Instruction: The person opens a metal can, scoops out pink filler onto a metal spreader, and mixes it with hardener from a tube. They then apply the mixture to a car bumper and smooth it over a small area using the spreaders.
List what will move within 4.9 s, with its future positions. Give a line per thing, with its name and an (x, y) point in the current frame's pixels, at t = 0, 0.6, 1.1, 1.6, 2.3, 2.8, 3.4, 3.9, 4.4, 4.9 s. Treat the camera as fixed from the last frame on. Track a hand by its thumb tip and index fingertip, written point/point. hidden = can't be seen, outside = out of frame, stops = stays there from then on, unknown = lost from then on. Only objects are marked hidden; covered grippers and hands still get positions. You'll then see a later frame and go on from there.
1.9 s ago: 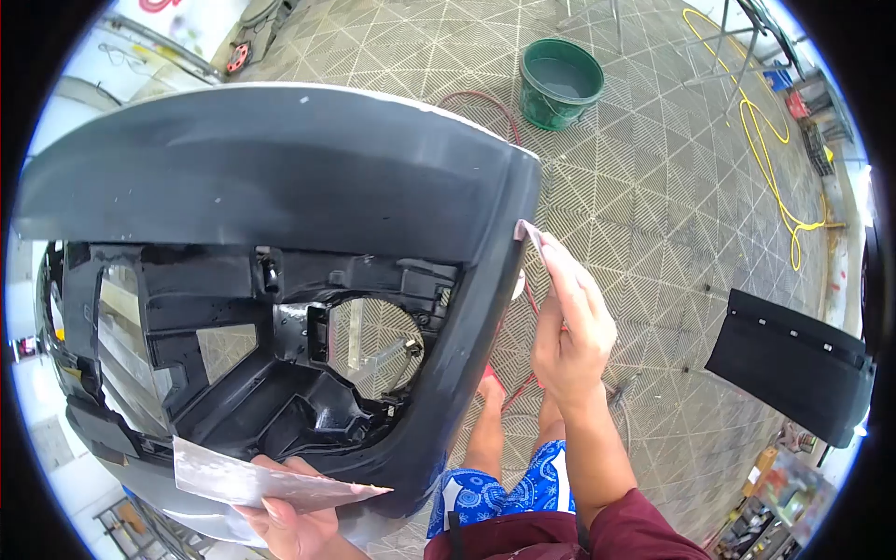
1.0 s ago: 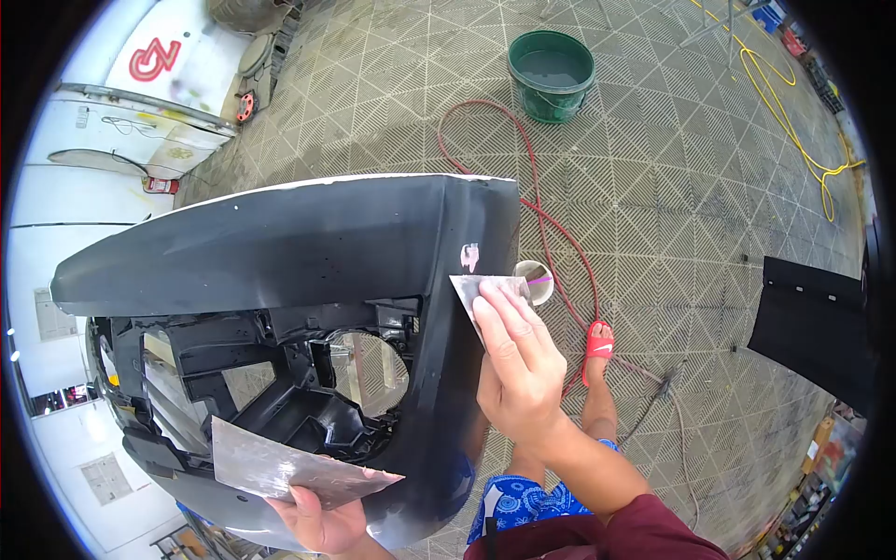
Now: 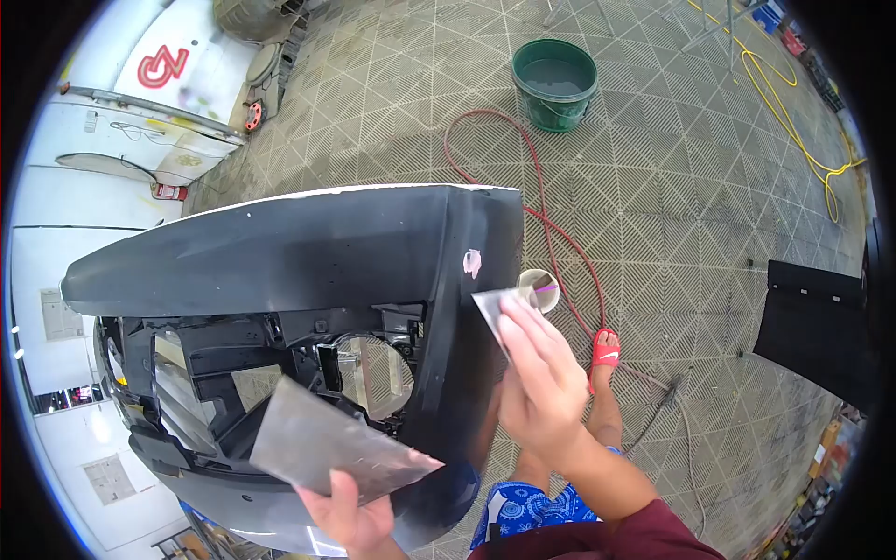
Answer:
large metal spreader: (330, 445) (385, 415) (354, 427) (258, 443) (266, 443) stops
small metal spreader: (507, 319) (541, 382) (587, 377) (532, 298) (501, 297) (492, 296) (494, 297) (496, 297) (504, 295) (504, 341)
left hand: (328, 470)/(289, 430) (363, 441)/(358, 381) (379, 470)/(299, 420) (279, 477)/(219, 439) (286, 463)/(230, 440) (284, 460)/(234, 442) (291, 459)/(236, 440) (288, 459)/(240, 438) stops
right hand: (506, 346)/(503, 314) (544, 450)/(530, 439) (560, 448)/(536, 432) (545, 322)/(519, 279) (514, 309)/(493, 268) (507, 314)/(484, 275) (505, 314)/(487, 270) (501, 315)/(492, 268) (504, 315)/(497, 270) (499, 372)/(492, 335)

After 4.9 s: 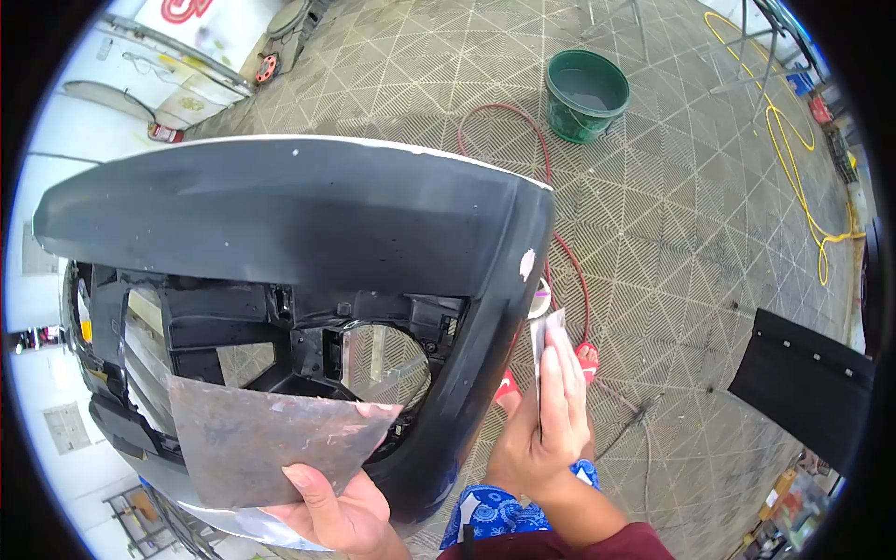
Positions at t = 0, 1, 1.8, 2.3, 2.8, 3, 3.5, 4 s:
large metal spreader: (267, 444) (338, 461) (306, 439) (303, 438) (305, 439) (301, 438) (302, 444) (418, 436)
small metal spreader: (547, 353) (567, 295) (566, 309) (556, 296) (550, 294) (547, 309) (558, 302) (568, 444)
left hand: (286, 464)/(226, 427) (309, 487)/(326, 438) (285, 468)/(305, 421) (283, 469)/(312, 423) (285, 470)/(314, 423) (283, 468)/(311, 427) (284, 474)/(305, 420) (384, 467)/(368, 391)
right hand: (532, 383)/(541, 347) (560, 327)/(574, 275) (547, 332)/(555, 293) (541, 323)/(548, 283) (536, 318)/(548, 279) (532, 334)/(542, 293) (542, 330)/(549, 292) (544, 510)/(548, 522)

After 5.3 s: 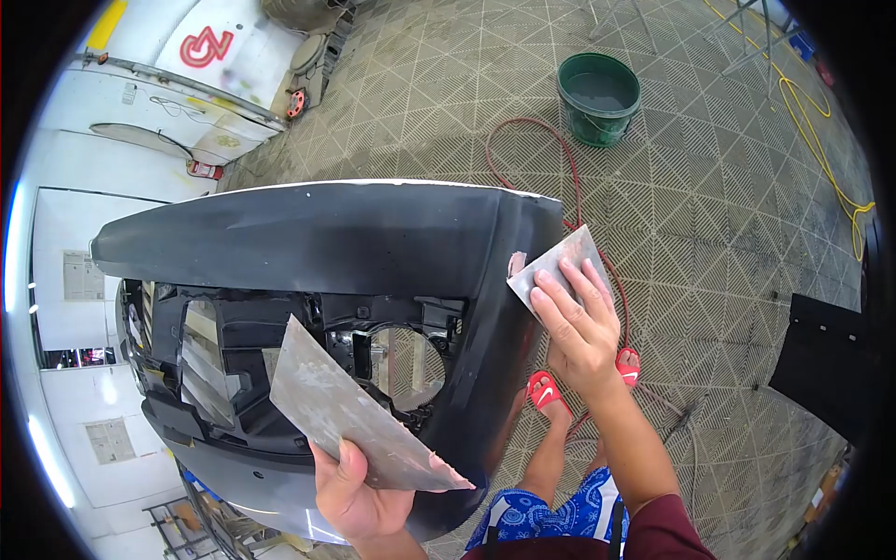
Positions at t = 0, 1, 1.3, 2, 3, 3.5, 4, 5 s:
large metal spreader: (350, 417) (353, 410) (352, 409) (355, 398) (343, 405) (340, 399) (360, 389) (347, 411)
small metal spreader: (561, 277) (558, 292) (542, 290) (509, 418) (545, 291) (541, 339) (572, 403) (544, 306)
left hand: (330, 442)/(323, 395) (333, 437)/(326, 389) (332, 436)/(326, 387) (339, 425)/(327, 373) (319, 431)/(318, 379) (322, 424)/(316, 377) (339, 428)/(332, 365) (341, 438)/(314, 394)
right hand: (552, 310)/(538, 286) (551, 322)/(551, 276) (540, 320)/(539, 274) (493, 482)/(490, 474) (548, 318)/(541, 269) (536, 371)/(530, 331) (527, 469)/(528, 460) (550, 331)/(545, 276)

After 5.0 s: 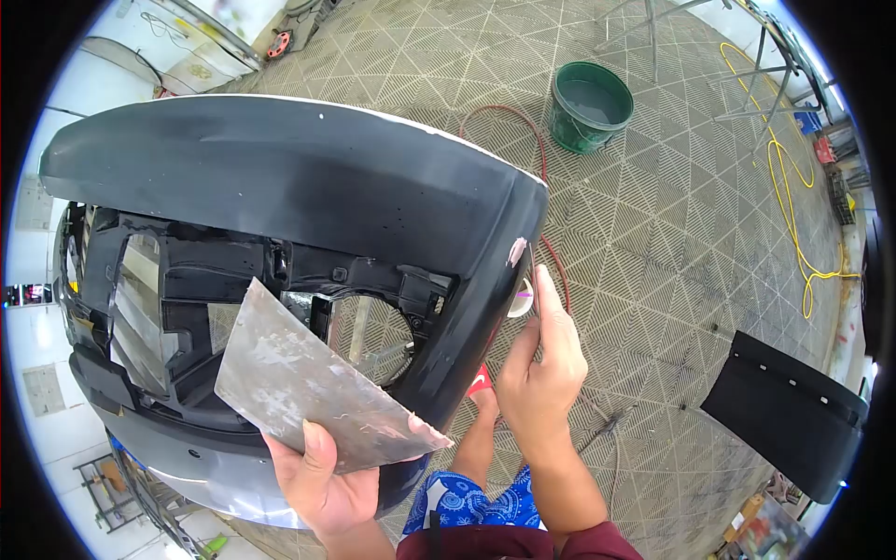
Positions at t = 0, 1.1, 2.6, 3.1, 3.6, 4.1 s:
large metal spreader: (311, 391) (324, 375) hidden hidden hidden hidden
left hand: (305, 425)/(270, 366) (313, 406)/(280, 350) unknown

